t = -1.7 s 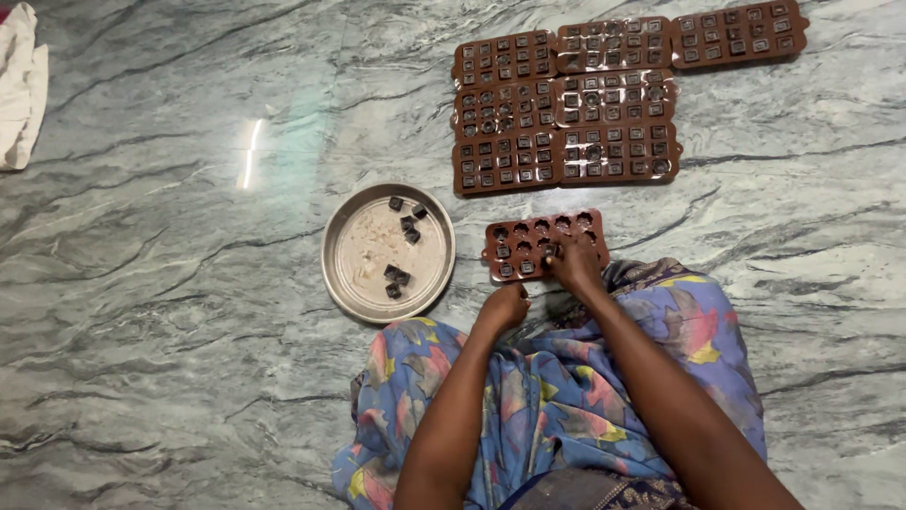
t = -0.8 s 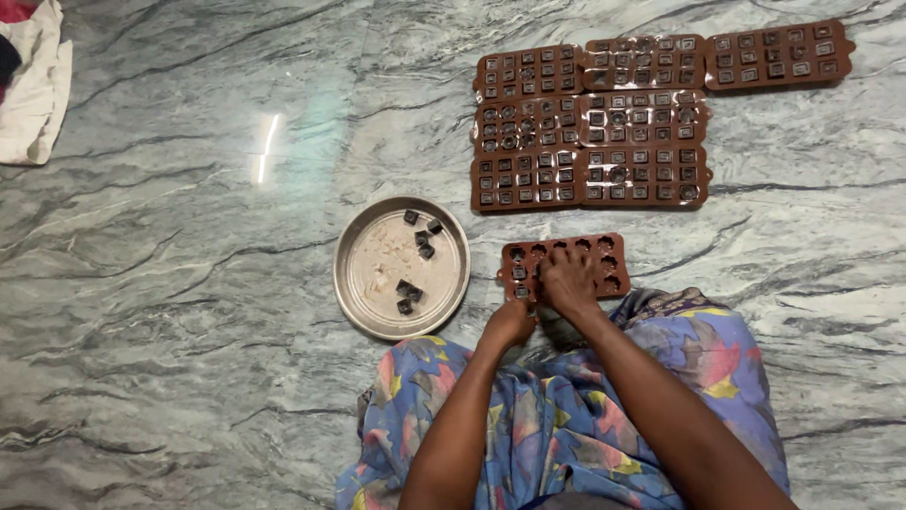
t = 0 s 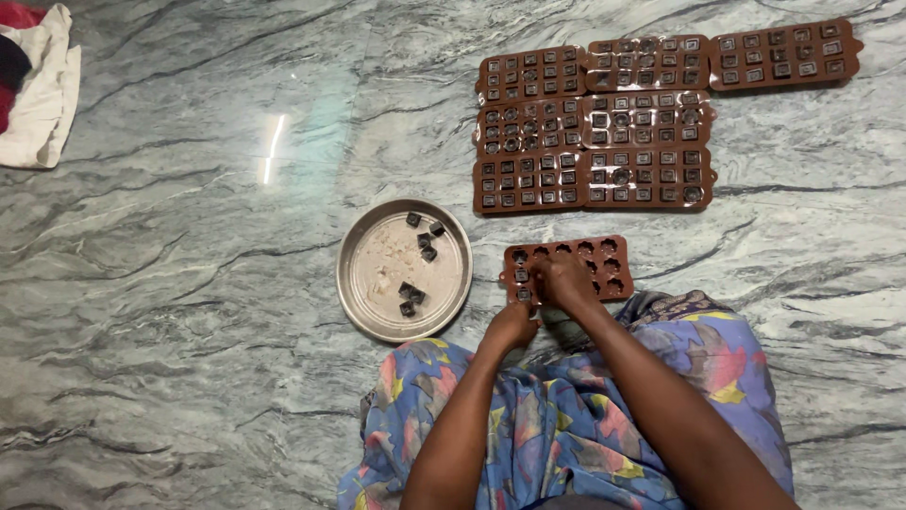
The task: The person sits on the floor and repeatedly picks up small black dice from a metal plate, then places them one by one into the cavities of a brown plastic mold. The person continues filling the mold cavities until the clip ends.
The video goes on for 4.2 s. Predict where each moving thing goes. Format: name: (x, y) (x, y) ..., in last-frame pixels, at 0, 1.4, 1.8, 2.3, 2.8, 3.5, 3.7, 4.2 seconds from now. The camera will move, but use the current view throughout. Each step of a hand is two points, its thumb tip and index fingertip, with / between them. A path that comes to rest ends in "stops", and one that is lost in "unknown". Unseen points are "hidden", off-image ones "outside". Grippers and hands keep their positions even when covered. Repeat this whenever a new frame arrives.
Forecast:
small black die: hidden hidden (532, 324) (540, 328) (568, 295) (544, 249) stops
left hand: (540, 323)/(533, 313) (532, 307)/(532, 296) (530, 287)/(534, 290) (533, 296)/(538, 297) (543, 318)/(539, 302) (531, 327)/(529, 314) stops
right hand: (540, 274)/(534, 270) (547, 307)/(538, 295) (535, 316)/(536, 310) (539, 316)/(536, 296) (570, 288)/(569, 273) (536, 251)/(542, 240) stops

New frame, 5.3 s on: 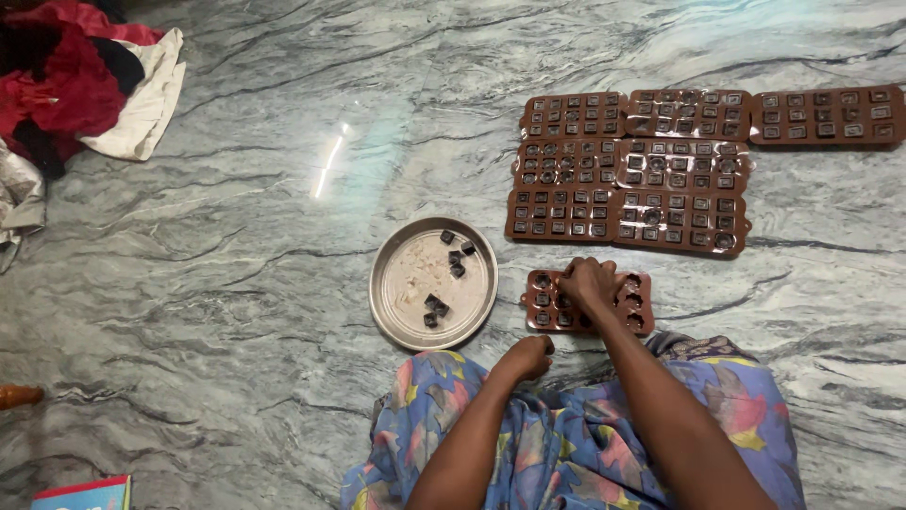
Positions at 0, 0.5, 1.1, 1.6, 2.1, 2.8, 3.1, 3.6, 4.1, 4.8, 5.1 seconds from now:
small black die: hidden hidden hidden hidden (556, 321) (606, 286) (600, 281) (603, 275) (601, 275) (593, 279) (592, 280)
left hand: (549, 362)/(549, 351) (553, 352)/(551, 339) (543, 309)/(545, 319) (546, 311)/(553, 328) (559, 329)/(561, 327) (553, 340)/(552, 329) (554, 345)/(551, 334) (554, 344)/(553, 333) (555, 345)/(551, 334) (552, 345)/(547, 332) (552, 344)/(543, 329)
right hand: (557, 283)/(571, 280) (573, 282)/(581, 262) (552, 343)/(543, 331) (532, 365)/(537, 349) (551, 334)/(559, 313) (596, 292)/(605, 278) (597, 286)/(598, 271) (593, 281)/(603, 273) (588, 279)/(601, 274) (594, 279)/(592, 270) (591, 282)/(585, 278)

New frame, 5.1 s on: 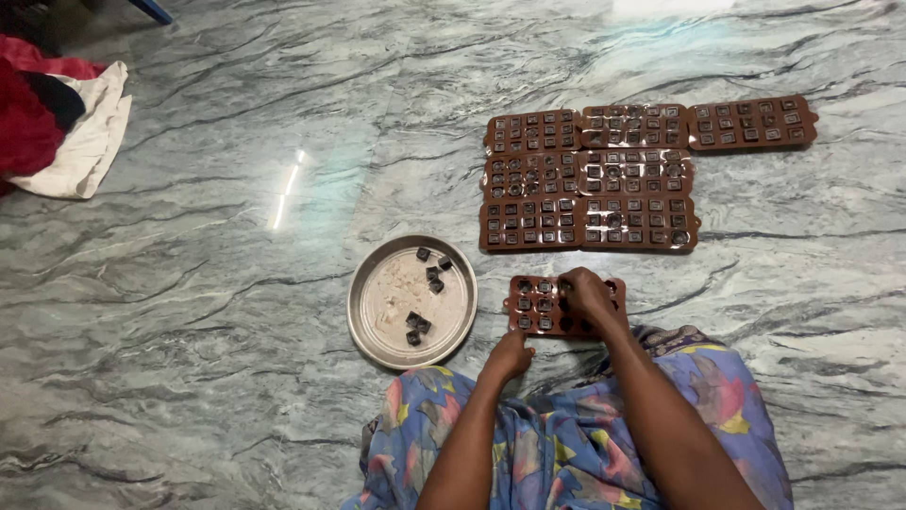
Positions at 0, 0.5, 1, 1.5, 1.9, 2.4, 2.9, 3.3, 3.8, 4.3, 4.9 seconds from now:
left hand: (533, 350)/(522, 337) (530, 347)/(520, 330) (528, 347)/(520, 335) (526, 348)/(515, 327) (526, 348)/(518, 334) (525, 347)/(516, 335) (524, 350)/(516, 333) (526, 350)/(517, 330) (516, 313)/(512, 309) (514, 311)/(513, 317) (515, 311)/(514, 318)

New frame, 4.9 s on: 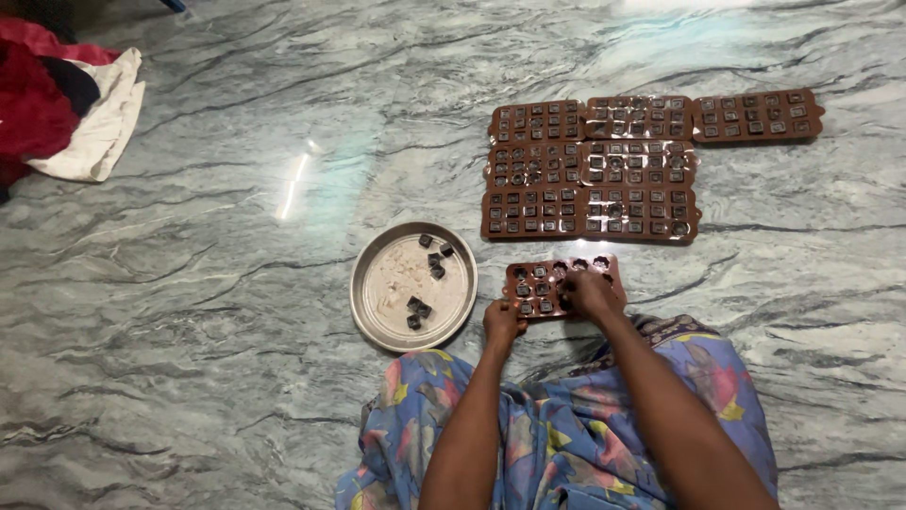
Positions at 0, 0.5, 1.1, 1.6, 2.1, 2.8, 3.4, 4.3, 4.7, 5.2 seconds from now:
left hand: (519, 299)/(518, 306) (523, 299)/(517, 303) (529, 314)/(518, 302) (542, 310)/(536, 313) (569, 305)/(577, 293) (577, 302)/(578, 299) (575, 302)/(579, 302) (525, 294)/(527, 289) (427, 289)/(416, 281) (430, 290)/(413, 272)
right hand: (567, 293)/(564, 284) (567, 287)/(559, 275) (565, 288)/(562, 278) (565, 291)/(564, 282) (561, 291)/(559, 280) (560, 283)/(559, 279) (566, 267)/(569, 277) (604, 274)/(600, 265) (589, 327)/(587, 324) (586, 328)/(584, 323)

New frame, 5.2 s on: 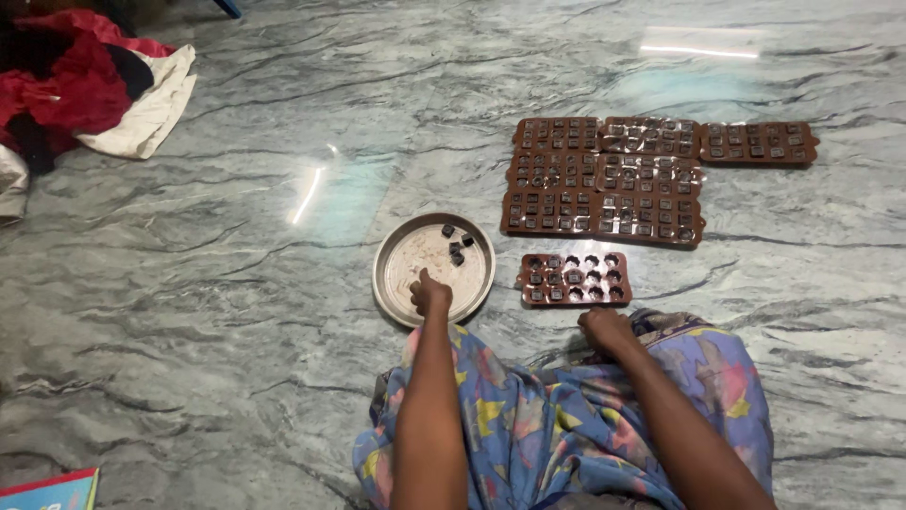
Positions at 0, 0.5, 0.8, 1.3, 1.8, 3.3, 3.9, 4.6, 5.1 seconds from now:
bunch of black dice: hidden hidden (456, 283) (541, 290) (545, 296) hidden hidden hidden hidden
small black die: hidden hidden hidden (565, 291) (604, 291) (578, 303) (580, 301) stops
left hand: (440, 286)/(425, 269) (449, 289)/(445, 288) (456, 285)/(452, 276) (553, 298)/(549, 283) (560, 301)/(556, 286) (561, 326)/(559, 308) (565, 330)/(562, 307) stops
right hand: (583, 329)/(581, 326) (580, 331)/(576, 324) (576, 333)/(571, 325) (562, 304)/(560, 281) (604, 290)/(604, 284) (584, 307)/(583, 302) (579, 299)/(584, 294) (584, 300)/(582, 299) (586, 298)/(584, 297)

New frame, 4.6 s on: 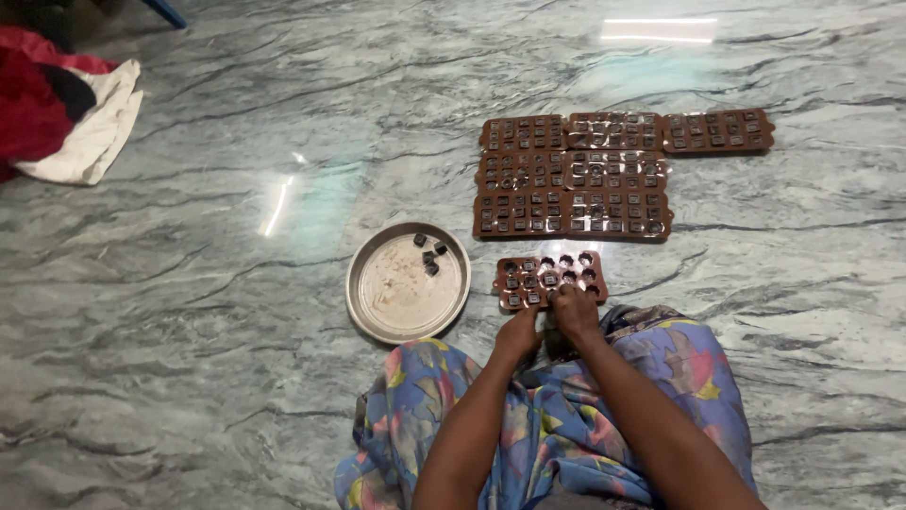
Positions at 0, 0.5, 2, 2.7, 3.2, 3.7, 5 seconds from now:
left hand: (542, 335)/(537, 305) (538, 336)/(538, 301) (532, 330)/(543, 305) (533, 333)/(537, 317) (534, 329)/(536, 316) (534, 331)/(538, 314) (521, 295)/(525, 309)
right hand: (557, 299)/(554, 298) (558, 297)/(557, 295) (551, 298)/(548, 290) (550, 301)/(541, 290) (550, 305)/(549, 294) (548, 306)/(545, 293) (517, 334)/(517, 321)

